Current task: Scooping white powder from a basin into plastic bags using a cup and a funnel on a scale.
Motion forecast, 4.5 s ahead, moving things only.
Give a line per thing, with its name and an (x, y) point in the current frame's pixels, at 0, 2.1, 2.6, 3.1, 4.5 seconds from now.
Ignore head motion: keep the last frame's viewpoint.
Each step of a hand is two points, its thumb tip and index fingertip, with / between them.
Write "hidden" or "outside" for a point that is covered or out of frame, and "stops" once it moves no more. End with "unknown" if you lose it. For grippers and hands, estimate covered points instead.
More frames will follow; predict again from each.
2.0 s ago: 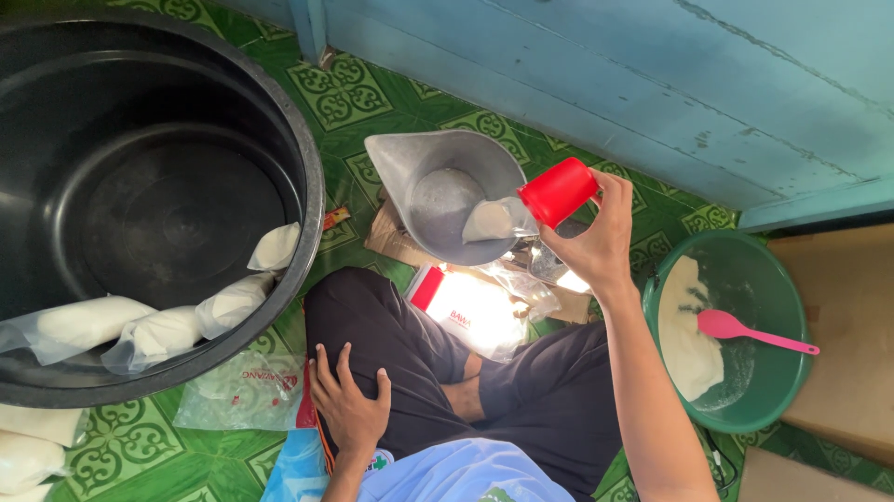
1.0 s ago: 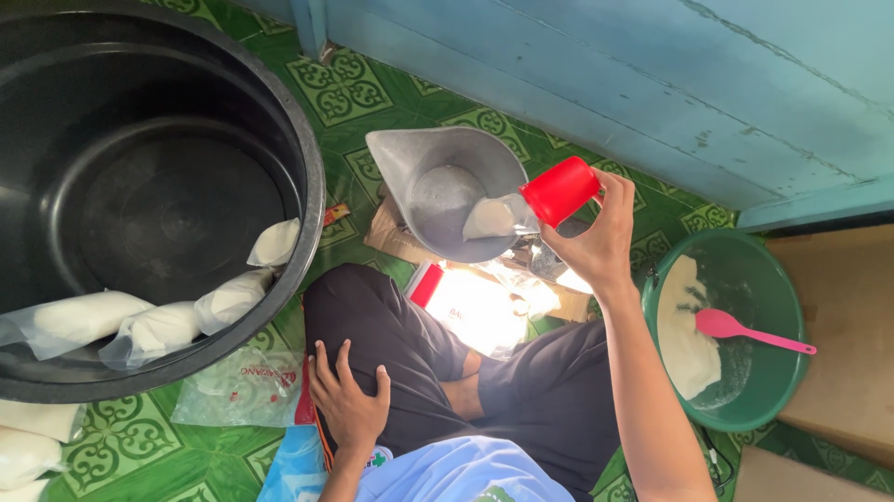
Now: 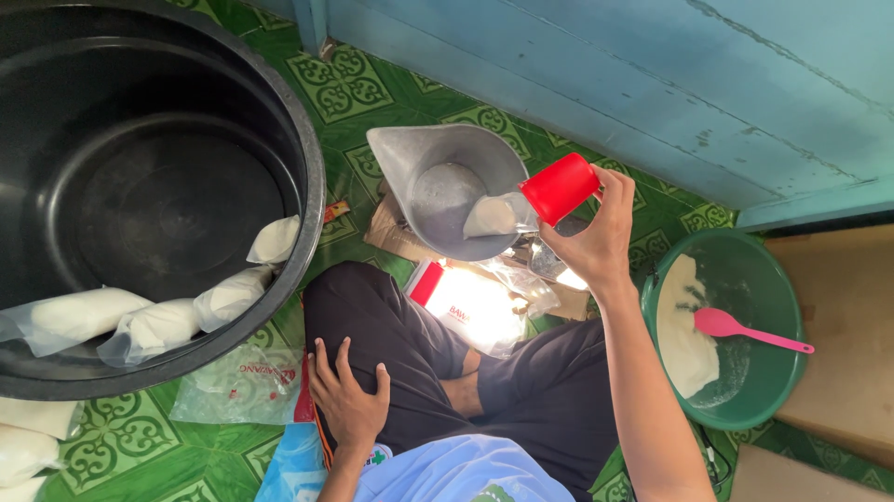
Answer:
red plastic cup: (560, 188) (663, 339) (691, 343) stops
right hand: (539, 220)/(588, 168) (664, 326)/(679, 352) (699, 338)/(728, 335) (592, 246)/(599, 237) (543, 216)/(547, 224)

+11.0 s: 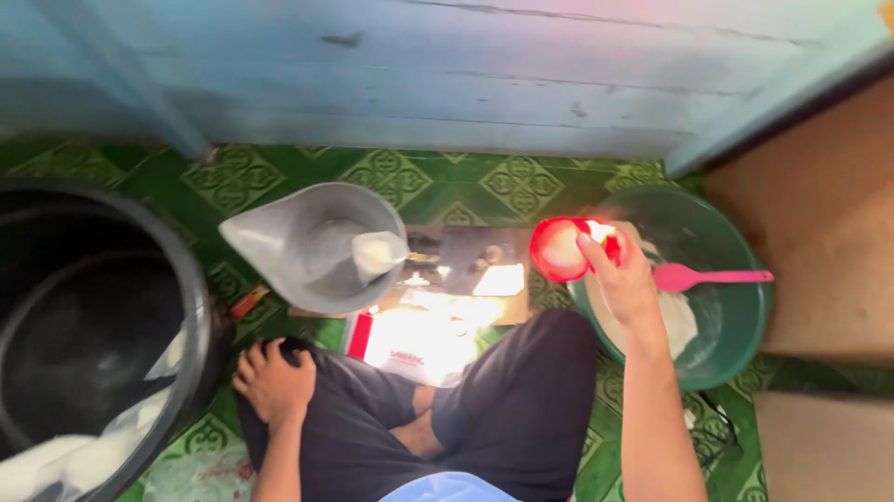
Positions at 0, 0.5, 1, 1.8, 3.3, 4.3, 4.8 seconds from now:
red plastic cup: (570, 248) (412, 218) (381, 215) (375, 214) (368, 215) (372, 217) (382, 217)
right hand: (583, 237)/(587, 228) (399, 226)/(433, 193) (366, 233)/(403, 187) (357, 242)/(396, 190) (354, 246)/(386, 189) (359, 250)/(389, 191) (371, 249)/(400, 191)

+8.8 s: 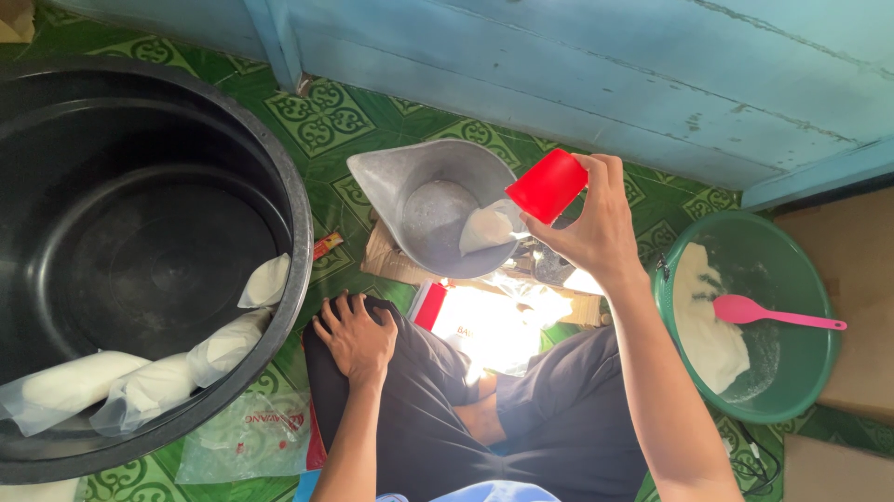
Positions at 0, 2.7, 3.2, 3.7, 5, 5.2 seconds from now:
red plastic cup: (548, 187) (723, 350) stops
right hand: (523, 221)/(573, 161) (706, 356)/(759, 349) (703, 359)/(719, 346) (740, 365)/(725, 360) (517, 244)/(515, 245) (522, 230)/(519, 225)

